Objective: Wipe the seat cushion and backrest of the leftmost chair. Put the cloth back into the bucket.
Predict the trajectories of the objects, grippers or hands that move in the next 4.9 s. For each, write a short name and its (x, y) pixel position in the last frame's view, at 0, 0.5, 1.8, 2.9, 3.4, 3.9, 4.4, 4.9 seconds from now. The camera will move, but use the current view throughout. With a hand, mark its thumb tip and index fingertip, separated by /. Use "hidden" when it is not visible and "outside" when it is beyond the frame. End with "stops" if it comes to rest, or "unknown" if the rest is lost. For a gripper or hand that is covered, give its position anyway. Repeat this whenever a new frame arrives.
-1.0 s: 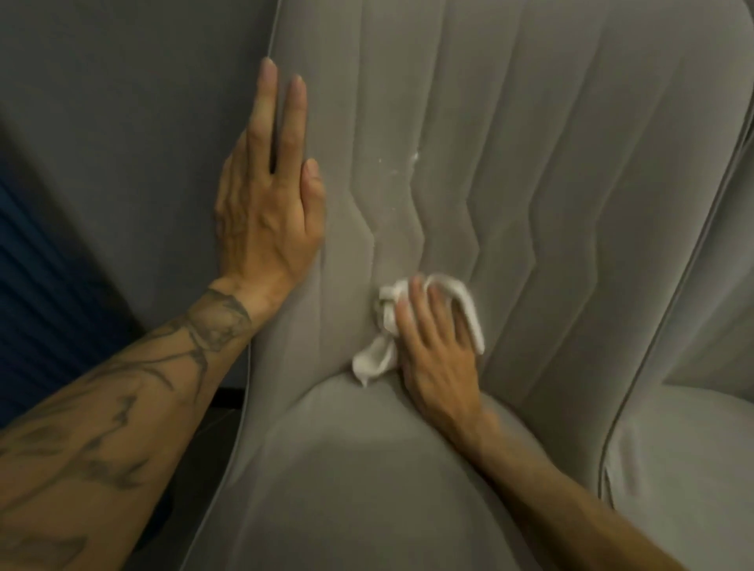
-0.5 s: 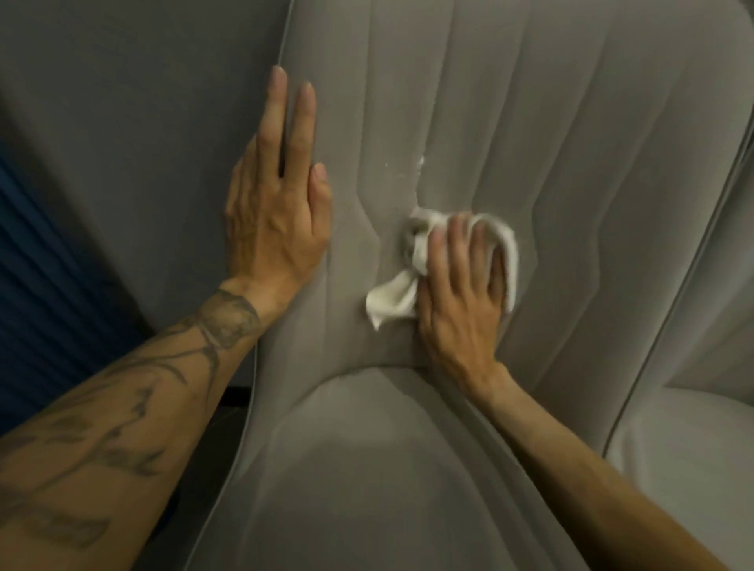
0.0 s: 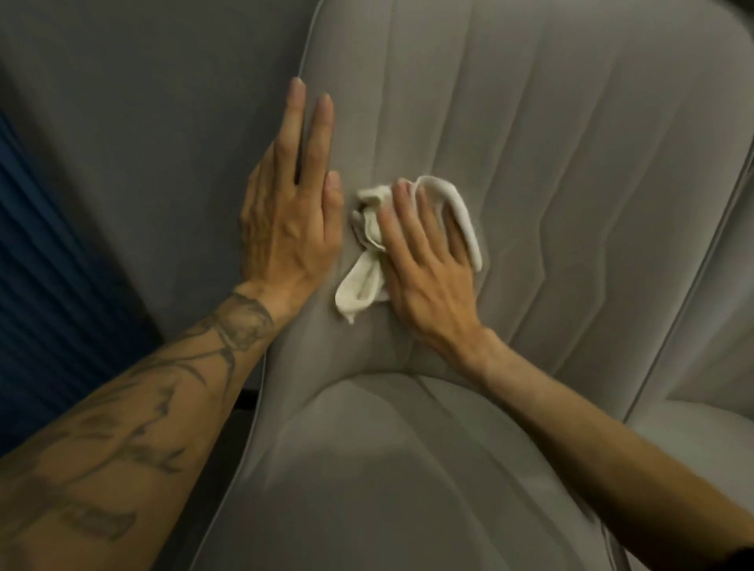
white cleaning cloth: (406, 239) (400, 226) (348, 393) (302, 482) outside hidden hidden hidden
left hand: (327, 170)/(313, 99) (325, 170)/(311, 100) (268, 462)/(251, 401) outside/(195, 536) outside unknown
right hand: (391, 252)/(389, 199) (385, 238)/(382, 183) (355, 395)/(333, 363) (266, 508)/(272, 452) outside unknown

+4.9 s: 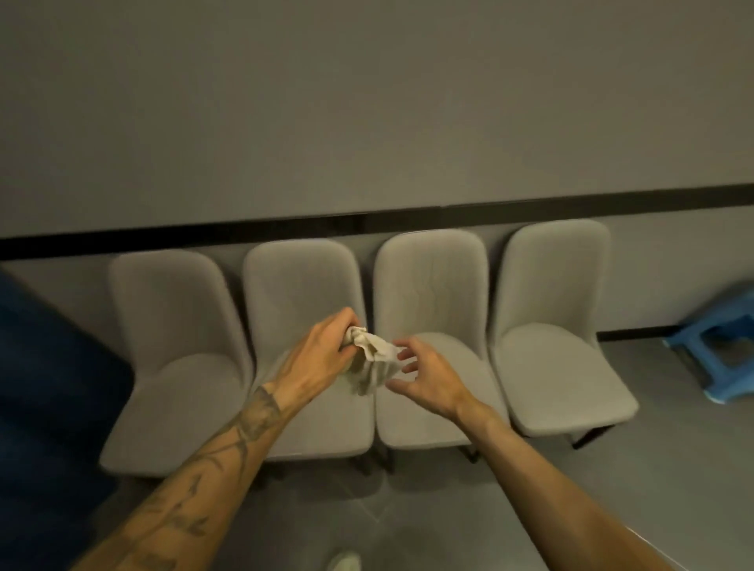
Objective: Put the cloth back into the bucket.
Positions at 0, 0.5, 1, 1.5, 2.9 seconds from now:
white cleaning cloth: (372, 357) (626, 301) outside outside outside
left hand: (359, 344)/(355, 338) (645, 287)/(640, 278) outside outside outside
right hand: (382, 382)/(391, 347) (635, 320)/(632, 313) outside outside outside

